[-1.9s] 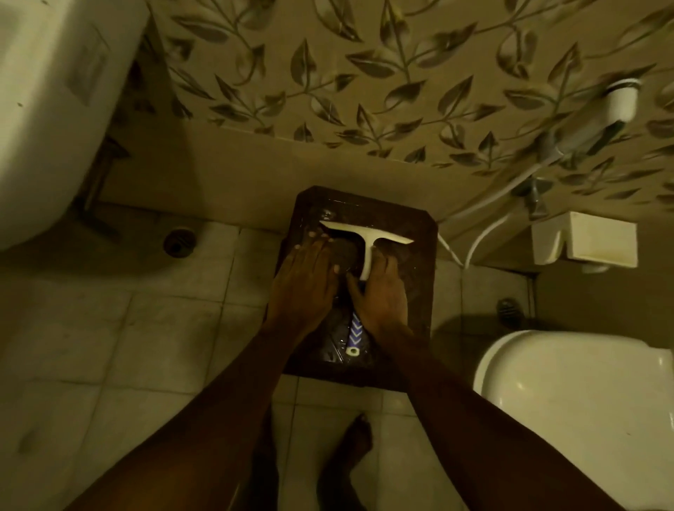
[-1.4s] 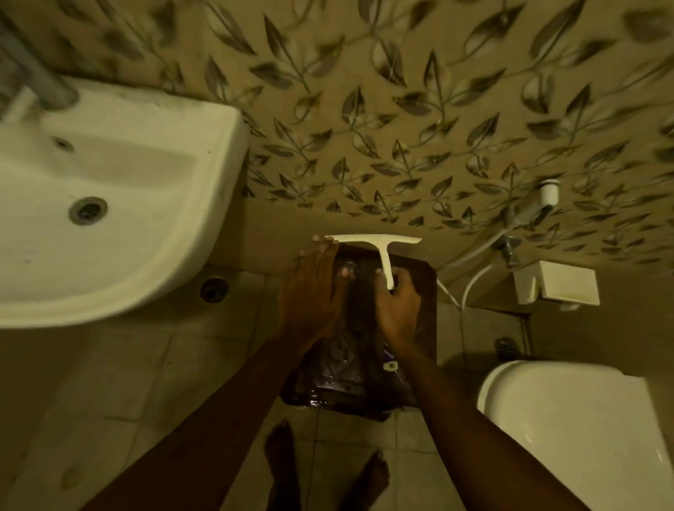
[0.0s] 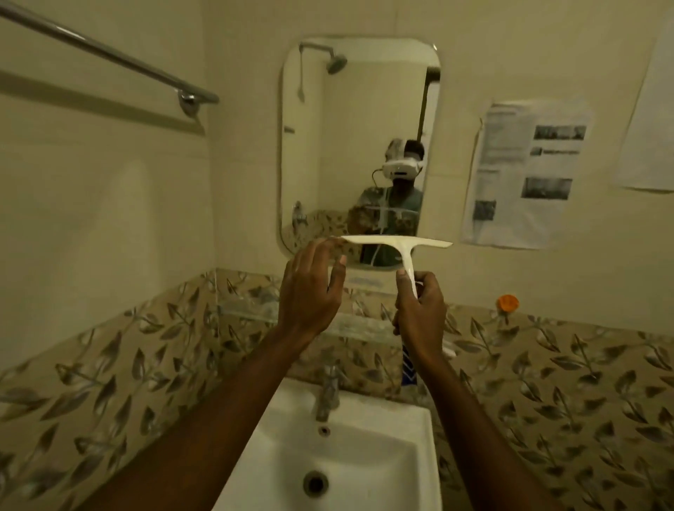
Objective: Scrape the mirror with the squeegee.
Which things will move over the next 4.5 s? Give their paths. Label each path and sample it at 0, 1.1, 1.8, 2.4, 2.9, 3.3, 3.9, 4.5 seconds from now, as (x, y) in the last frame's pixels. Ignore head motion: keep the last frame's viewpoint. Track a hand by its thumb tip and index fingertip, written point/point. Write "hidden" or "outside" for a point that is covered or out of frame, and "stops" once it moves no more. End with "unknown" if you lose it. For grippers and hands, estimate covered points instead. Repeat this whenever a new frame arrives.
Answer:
white squeegee with blue striped handle: (410, 287) (376, 113) (365, 138) (378, 126) (396, 82) (387, 120) (379, 149) (374, 172)
left hand: (339, 257)/(336, 243) (284, 117)/(281, 119) (278, 111)/(286, 125) (276, 112)/(284, 129) stops
right hand: (404, 271)/(401, 283) (382, 93)/(384, 106) (372, 117)/(373, 140) (383, 100)/(381, 125) (394, 55)/(400, 74) (388, 89)/(391, 115) (385, 122)/(382, 146) (384, 148)/(378, 173)

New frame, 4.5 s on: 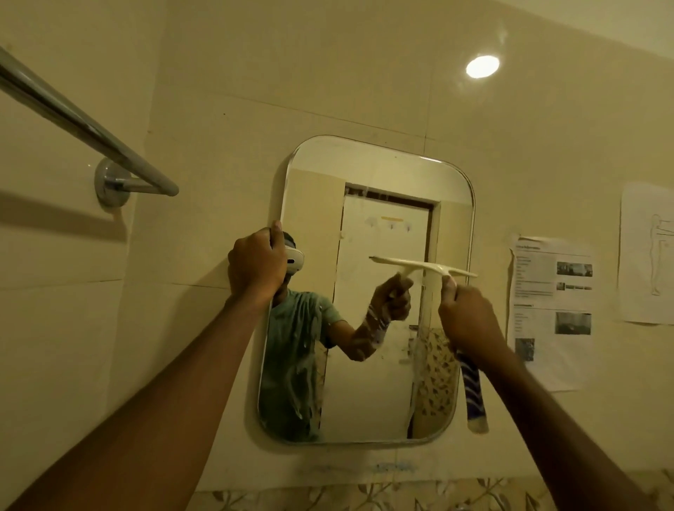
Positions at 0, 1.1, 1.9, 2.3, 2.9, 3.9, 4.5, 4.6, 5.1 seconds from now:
white squeegee with blue striped handle: (455, 316) (452, 314) (414, 267) (432, 190) (429, 195) (383, 276) (404, 311) (412, 315) (429, 375)
left hand: (276, 218)/(276, 242) (274, 233)/(270, 253) (272, 232)/(270, 254) (270, 235)/(268, 255) (269, 235)/(269, 255) (261, 234)/(270, 269) (266, 240)/(272, 267) (267, 242)/(273, 268) (266, 252)/(270, 270)
right hand: (445, 277)/(436, 310) (445, 284)/(434, 307) (402, 232)/(394, 260) (420, 152)/(416, 173) (419, 164)/(415, 185) (370, 233)/(365, 261) (395, 268)/(387, 303) (402, 268)/(396, 301) (421, 338)/(408, 368)

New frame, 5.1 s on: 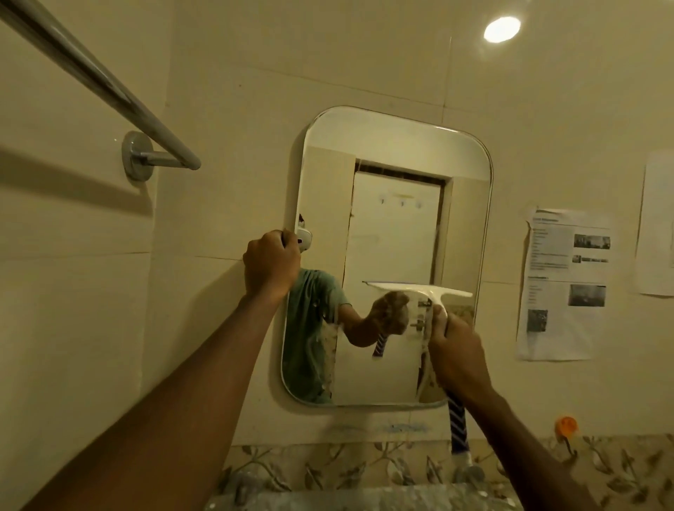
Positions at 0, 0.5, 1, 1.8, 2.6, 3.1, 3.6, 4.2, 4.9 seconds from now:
white squeegee with blue striped handle: (444, 342) (458, 354) (463, 318) (459, 422) (465, 476) (450, 302) (429, 356) (417, 391) (426, 368)
left hand: (285, 225)/(289, 243) (284, 236)/(287, 251) (285, 238)/(286, 253) (285, 242)/(287, 256) (287, 241)/(286, 251) (288, 243)/(287, 260) stops
right hand: (437, 308)/(424, 336) (452, 325)/(438, 346) (458, 288)/(446, 316) (450, 393)/(442, 421) (456, 438)/(453, 475) (445, 262)/(432, 293) (419, 314)/(409, 347) (412, 358)/(401, 389) (419, 341)/(406, 360)

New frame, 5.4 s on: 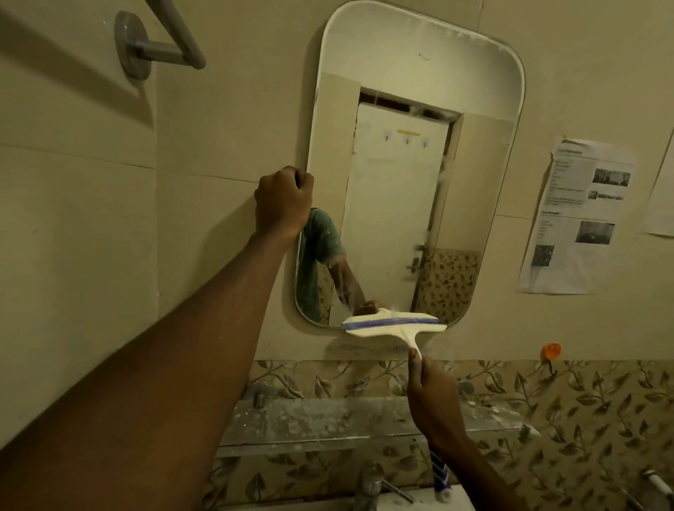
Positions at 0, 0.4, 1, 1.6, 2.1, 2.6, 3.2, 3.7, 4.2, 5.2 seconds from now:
white squeegee with blue striped handle: (420, 377) (446, 190) (402, 268) (385, 293) (411, 148) (379, 257) (383, 274) (373, 311) (401, 234) (411, 243)
left hand: (301, 166)/(301, 183) (304, 167)/(302, 185) (287, 163)/(300, 194) (285, 165)/(297, 186) (292, 158)/(305, 186) (288, 162)/(304, 190) (288, 164)/(302, 188) (291, 163)/(304, 190) (298, 153)/(307, 188) (290, 150)/(301, 185)
right hand: (413, 352)/(403, 374) (447, 151)/(429, 188) (395, 234)/(383, 261) (379, 265)/(366, 289) (411, 107)/(392, 135) (377, 227)/(362, 247) (380, 245)/(365, 267) (367, 291)/(353, 313) (399, 208)/(383, 231) (411, 205)/(395, 236)

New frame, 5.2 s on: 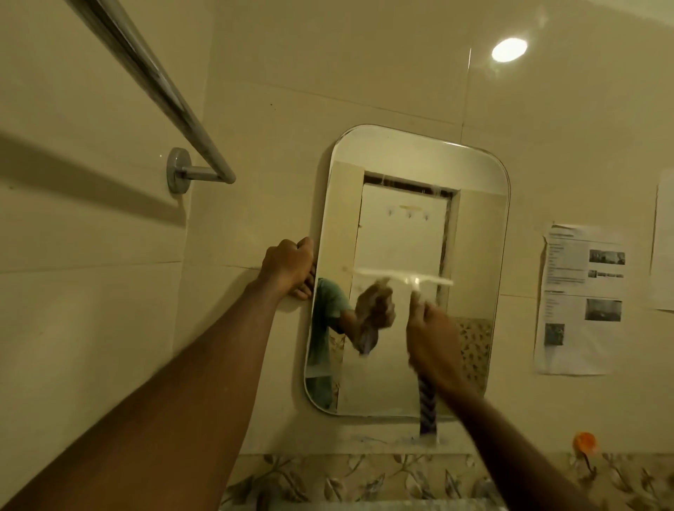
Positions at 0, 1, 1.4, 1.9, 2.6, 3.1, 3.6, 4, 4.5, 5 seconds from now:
white squeegee with blue striped handle: (419, 329) (391, 425) (393, 359) (386, 366) (376, 394) (389, 431) (390, 442) (359, 426) (395, 457) (427, 463)
left hand: (303, 241)/(313, 271) (306, 258)/(313, 282) (307, 261)/(312, 287) (306, 259)/(313, 285) (311, 262)/(317, 282) (310, 262)/(318, 281) (310, 262)/(314, 282) (314, 265)/(316, 284) (308, 273)/(318, 290) (308, 271)/(316, 292)
right hand: (416, 292)/(402, 321) (381, 399)/(369, 423) (388, 327)/(378, 350) (380, 340)/(369, 359) (366, 376)/(358, 395) (381, 402)/(368, 428) (383, 413)/(370, 439) (352, 401)/(343, 424) (389, 427)/(377, 457) (421, 434)/(410, 461)

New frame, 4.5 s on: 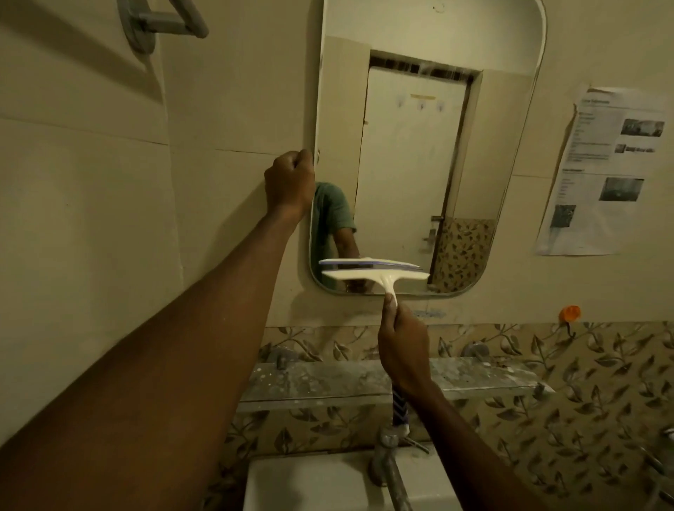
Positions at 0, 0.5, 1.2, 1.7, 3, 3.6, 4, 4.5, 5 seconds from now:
white squeegee with blue striped handle: (394, 321) (423, 326) (416, 305) (447, 238) (502, 24) (516, 19) (536, 29) outside (548, 92)
left hand: (304, 153)/(317, 173) (305, 151)/(315, 174) (315, 140)/(316, 179) (308, 127)/(315, 164) outside/(326, 30) outside/(324, 34) outside/(323, 35) outside/(316, 32) (315, 3)/(323, 43)
right hand: (389, 298)/(378, 322) (419, 304)/(408, 326) (426, 282)/(403, 299) (456, 209)/(433, 231) outside/(482, 22) outside/(498, 33) (539, 10)/(528, 42) outside/(526, 17) (554, 72)/(546, 108)

